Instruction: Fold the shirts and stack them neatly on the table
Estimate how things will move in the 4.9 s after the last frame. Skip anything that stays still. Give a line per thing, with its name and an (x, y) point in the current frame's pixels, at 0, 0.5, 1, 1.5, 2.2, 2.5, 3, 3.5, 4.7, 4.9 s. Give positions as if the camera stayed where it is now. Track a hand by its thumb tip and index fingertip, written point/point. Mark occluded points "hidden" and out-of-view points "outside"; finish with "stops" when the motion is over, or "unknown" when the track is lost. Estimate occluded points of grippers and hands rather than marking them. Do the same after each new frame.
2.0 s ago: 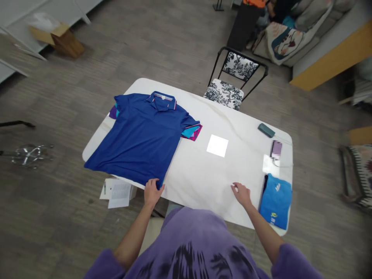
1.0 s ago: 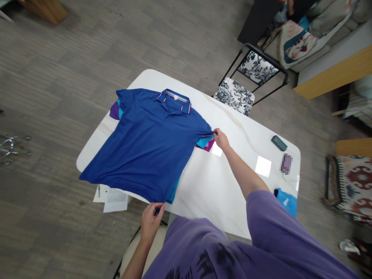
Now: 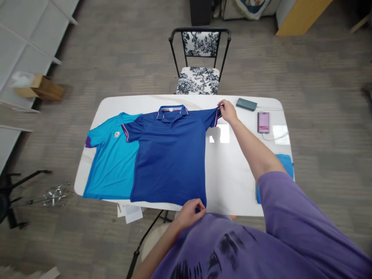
navy blue polo shirt with striped collar: (172, 155) (193, 154) (196, 162) (197, 163) (203, 153) (203, 149) (202, 151) stops
left hand: (206, 212)/(205, 212) (193, 189)/(191, 182) (174, 209)/(171, 195) (182, 141)/(180, 133) (196, 120)/(192, 112) (195, 119)/(191, 111) (203, 119)/(199, 109) (203, 118)/(200, 106) (203, 111)/(201, 101) (202, 111)/(201, 101)
right hand: (222, 105)/(219, 105) (235, 176)/(238, 176) (234, 207)/(236, 208) (223, 135)/(227, 128) (223, 121)/(229, 113) (216, 118)/(220, 111) (206, 115)/(214, 108) (206, 113)/(213, 106) (206, 109)/(211, 100) (205, 108)/(211, 99)

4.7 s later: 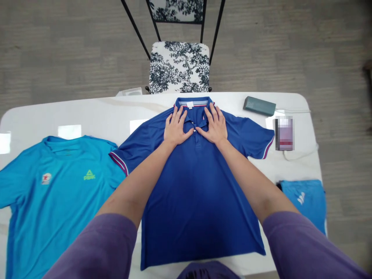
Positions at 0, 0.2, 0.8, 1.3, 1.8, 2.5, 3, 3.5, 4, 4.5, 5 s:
navy blue polo shirt with striped collar: (198, 183) (198, 183) (198, 183) (198, 183) (198, 183) (197, 186) (197, 192) (217, 196) (223, 198) (210, 192) (203, 184)
left hand: (193, 130)/(187, 111) (192, 130)/(187, 111) (194, 129)/(187, 110) (157, 267)/(147, 246) outside/(113, 267) (93, 167)/(93, 163) (96, 158)/(94, 154) (207, 131)/(198, 121) (226, 181)/(218, 166) (177, 202)/(172, 186) (173, 200)/(168, 183)
right hand: (198, 127)/(206, 109) (197, 126)/(206, 108) (196, 127)/(206, 107) (237, 252)/(244, 234) outside outside outside outside outside (179, 144)/(181, 139) (163, 121)/(165, 120)

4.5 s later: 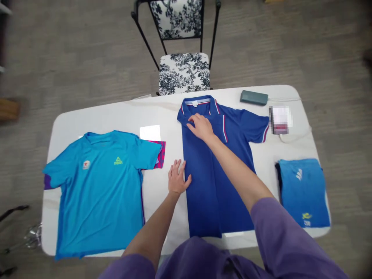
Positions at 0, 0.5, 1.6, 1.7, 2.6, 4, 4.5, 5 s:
navy blue polo shirt with striped collar: (216, 169) (209, 162) (209, 160) (209, 160) hidden (215, 173) (216, 173) (216, 161)
left hand: (189, 175)/(185, 161) (186, 174)/(181, 160) (187, 176)/(180, 161) (187, 177)/(180, 161) (250, 148)/(244, 144) (193, 139)/(187, 136) (227, 113)/(226, 110) (225, 101)/(221, 101)
right hand: (189, 126)/(190, 123) (175, 112)/(177, 112) (181, 135)/(184, 130) (193, 185)/(191, 180) unknown

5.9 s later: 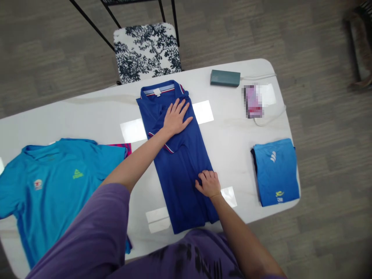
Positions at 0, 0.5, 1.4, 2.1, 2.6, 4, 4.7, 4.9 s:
navy blue polo shirt with striped collar: (179, 157) (179, 180) (185, 208) (181, 206) (174, 207) outside (173, 168) (174, 166)
left hand: (194, 119)/(190, 105) (186, 190)/(183, 177) (214, 245)/(213, 244) (195, 262)/(188, 258) (167, 265)/(163, 268) outside (164, 158)/(159, 143) (166, 156)/(160, 142)
right hand: (197, 181)/(199, 177) (196, 192)/(200, 186) outside outside (216, 264)/(219, 263) outside (178, 152)/(179, 136) (177, 151)/(177, 136)

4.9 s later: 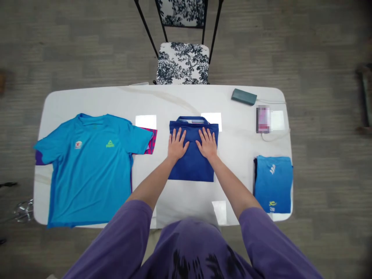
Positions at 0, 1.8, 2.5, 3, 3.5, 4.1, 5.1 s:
navy blue polo shirt with striped collar: (192, 151) (194, 192) (275, 219) (264, 179) (270, 181) (275, 179) (275, 179)
turquoise T-shirt with green logo: (91, 169) (91, 169) (91, 169) (91, 169) (91, 169) (97, 172) (103, 168)
right hand: (197, 140)/(200, 130) (202, 201)/(205, 193) outside (302, 197)/(308, 183) (290, 208)/(293, 191) (193, 268)/(196, 257) (129, 141)/(133, 139)

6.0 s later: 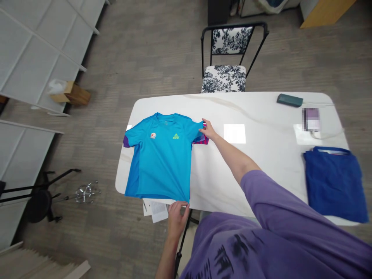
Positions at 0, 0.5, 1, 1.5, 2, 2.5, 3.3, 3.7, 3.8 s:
turquoise T-shirt with green logo: (164, 157) (222, 163) (262, 165) (259, 161) (250, 142) (256, 139) (253, 148) stops
left hand: (188, 207)/(191, 208) (268, 217)/(267, 218) (312, 190)/(303, 183) (250, 128)/(244, 119) (245, 116)/(237, 107) (243, 158)/(239, 147) (213, 123)/(207, 121) (206, 121)/(203, 120) (208, 123)/(204, 122)
right hand: (198, 130)/(201, 119) (261, 130)/(263, 120) (317, 138)/(323, 130) (264, 132)/(269, 119) (257, 118)/(263, 106) (277, 156)/(283, 146) (238, 190)/(237, 189) (223, 187)/(222, 185) (224, 187)/(223, 186)

